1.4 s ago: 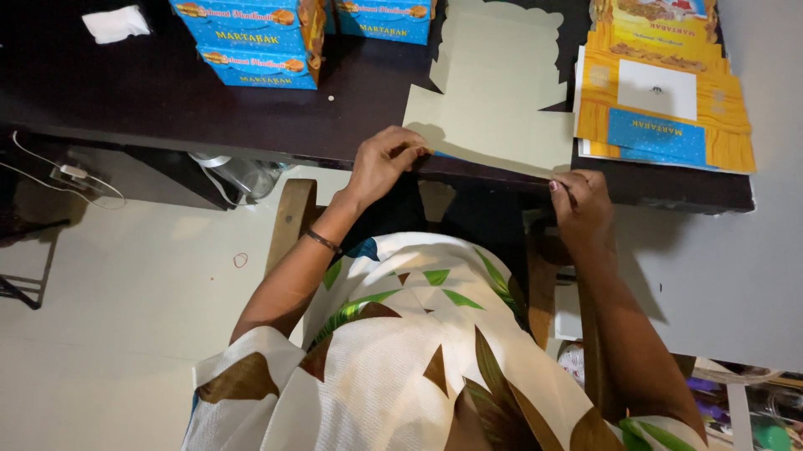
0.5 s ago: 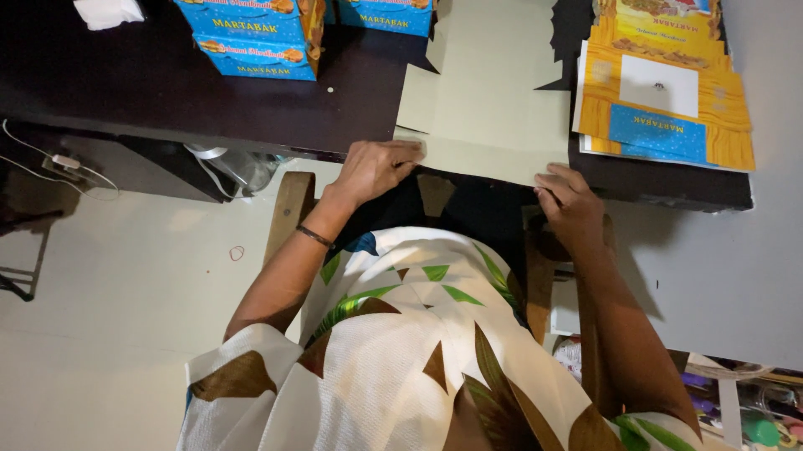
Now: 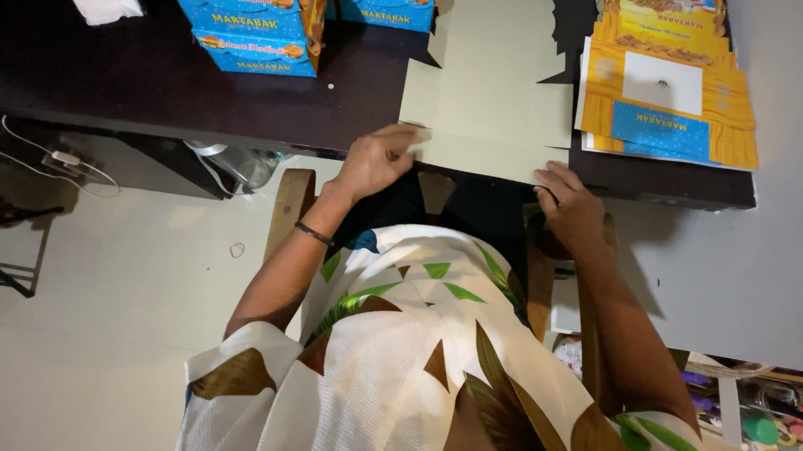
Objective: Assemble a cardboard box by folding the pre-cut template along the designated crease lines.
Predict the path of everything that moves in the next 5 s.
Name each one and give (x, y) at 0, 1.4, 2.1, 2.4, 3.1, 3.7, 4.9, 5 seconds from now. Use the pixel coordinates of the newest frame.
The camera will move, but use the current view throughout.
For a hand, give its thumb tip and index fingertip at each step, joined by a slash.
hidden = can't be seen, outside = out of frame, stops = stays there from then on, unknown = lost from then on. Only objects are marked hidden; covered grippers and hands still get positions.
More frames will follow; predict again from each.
left hand: (415, 154)/(424, 140) (431, 152)/(431, 129) (440, 184)/(439, 140) (438, 189)/(441, 144) stops
right hand: (538, 188)/(536, 172) (438, 183)/(441, 148) (447, 183)/(449, 151) (445, 185)/(449, 155) (448, 184)/(450, 152) (549, 173)/(560, 149) (529, 170)/(553, 139) (523, 172)/(547, 137)

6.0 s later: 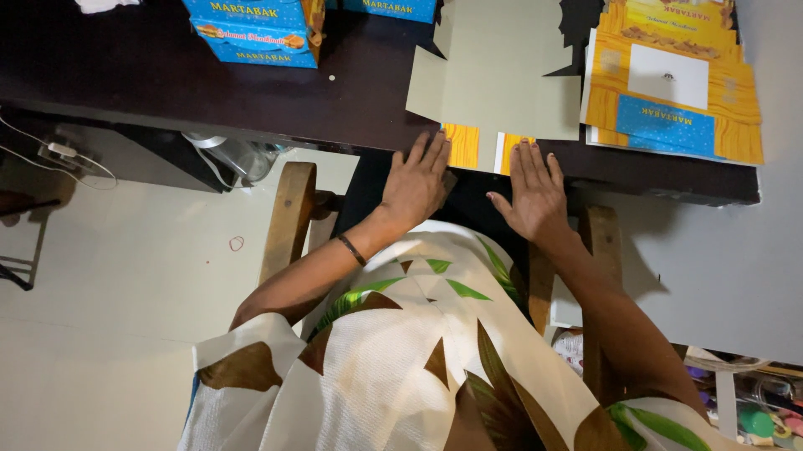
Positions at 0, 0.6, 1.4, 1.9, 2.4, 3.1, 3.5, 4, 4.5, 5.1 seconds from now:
pre-cut cardboard box template: (501, 73) (502, 71) (505, 71) (505, 74) (504, 75) (503, 75) (500, 77) (508, 84) (522, 99) (536, 135)
left hand: (440, 184)/(448, 142) (448, 175)/(463, 136) (454, 177)/(464, 138) (462, 152)/(463, 109) (439, 148)/(435, 97) (444, 152)/(437, 102) (380, 130)/(406, 96) (407, 119)/(433, 106) (429, 141)/(445, 138) (476, 199)/(488, 200)
right hand: (488, 195)/(513, 149) (491, 188)/(508, 146) (494, 188)/(510, 146) (519, 169)/(552, 128) (552, 165)/(587, 130) (548, 167)/(575, 131) (557, 166)/(587, 129) (591, 173)/(612, 128) (647, 171)/(677, 125) (698, 175)/(732, 127)

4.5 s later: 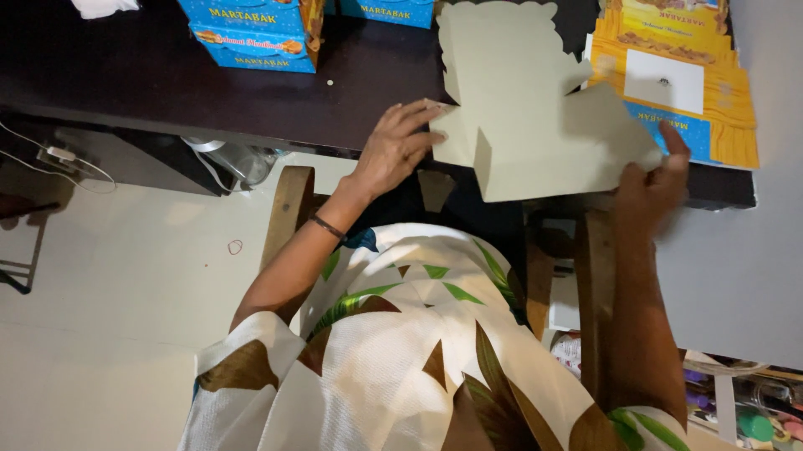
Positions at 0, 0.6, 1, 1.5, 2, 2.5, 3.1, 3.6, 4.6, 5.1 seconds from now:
pre-cut cardboard box template: (517, 100) (530, 136) (459, 120) (437, 95) (442, 90) (441, 93) (438, 93) (439, 95) (436, 96) (422, 107)
left hand: (426, 142)/(441, 139) (470, 199)/(483, 200) (476, 180)/(482, 182) (481, 150)/(487, 149) (451, 144)/(463, 138) (453, 139)/(457, 137) (455, 146)/(457, 143) (452, 152)/(463, 150) (454, 151)/(463, 150) (460, 148)/(467, 149)
right hand: (640, 171)/(669, 126) (690, 175)/(722, 127) (593, 113)/(613, 88) (549, 167)/(552, 135) (548, 169)/(549, 171) (540, 166)/(538, 162) (521, 154)/(518, 149) (546, 158)/(550, 163) (524, 143)/(522, 135) (497, 143)/(485, 129)

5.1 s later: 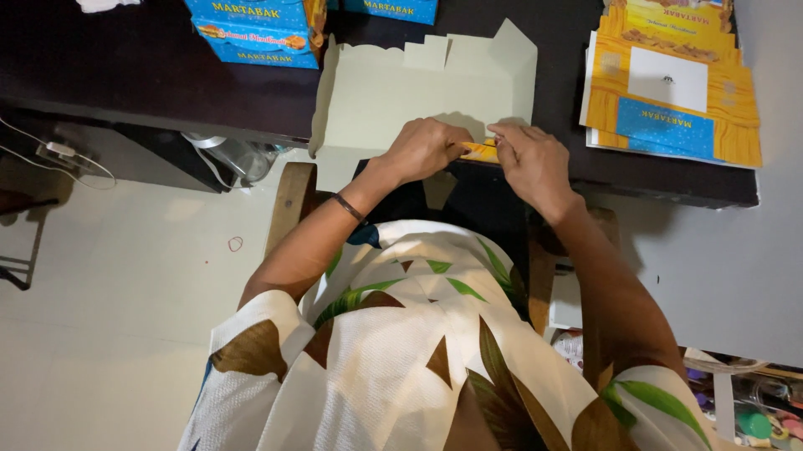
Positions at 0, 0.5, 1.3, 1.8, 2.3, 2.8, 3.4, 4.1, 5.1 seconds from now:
left hand: (464, 146)/(472, 147) (462, 149)/(470, 148) (463, 151)/(469, 148) (478, 143)/(487, 145) (476, 140)/(485, 140) (476, 144)/(484, 146) (494, 137)/(480, 150) (499, 128)/(512, 133) (498, 131)/(509, 138)
right hand: (502, 141)/(490, 127) (498, 143)/(497, 144) (495, 144)/(497, 149) (503, 139)/(498, 138) (519, 149)/(529, 132) (513, 152)/(517, 143) (513, 152)/(516, 147) (516, 160)/(515, 164) (503, 164)/(504, 161)

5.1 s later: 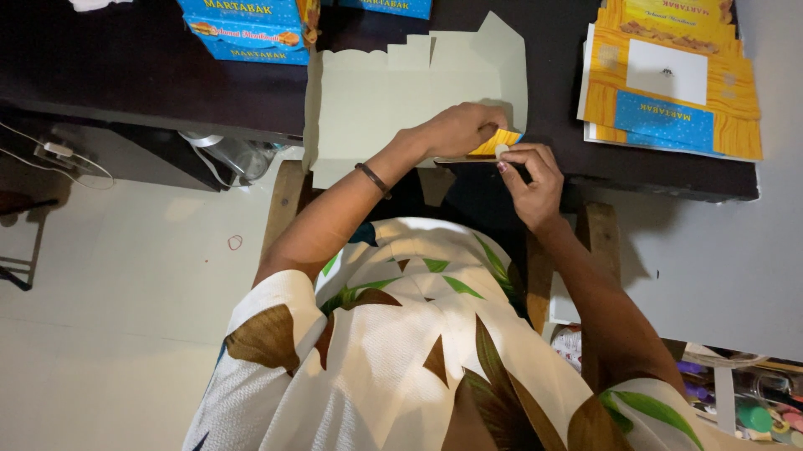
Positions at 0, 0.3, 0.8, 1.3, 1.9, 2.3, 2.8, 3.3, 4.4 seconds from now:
left hand: (495, 126)/(506, 133) (501, 126)/(506, 131) (502, 136)/(507, 135) (497, 138)/(506, 134) (495, 140)/(500, 139) (495, 140)/(498, 139) (487, 146)/(494, 143) (484, 147)/(493, 144) (485, 149)/(502, 139)

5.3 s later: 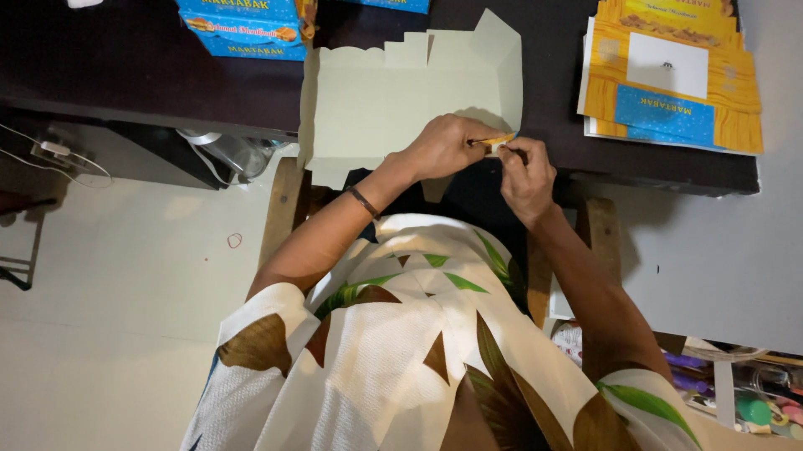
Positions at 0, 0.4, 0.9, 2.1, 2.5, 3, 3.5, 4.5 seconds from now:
left hand: (484, 150)/(506, 138) (487, 151)/(509, 140) (489, 154)/(514, 139) (490, 151)/(510, 139) (490, 151)/(509, 141) (495, 144)/(497, 139) (486, 142)/(491, 142) (483, 132)/(474, 130)
right hand: (504, 151)/(501, 152) (508, 149)/(505, 152) (509, 150)/(509, 153) (508, 144)/(509, 148) (508, 140)/(509, 143) (510, 141)/(513, 132) (510, 140)/(508, 131) (507, 137)/(500, 120)

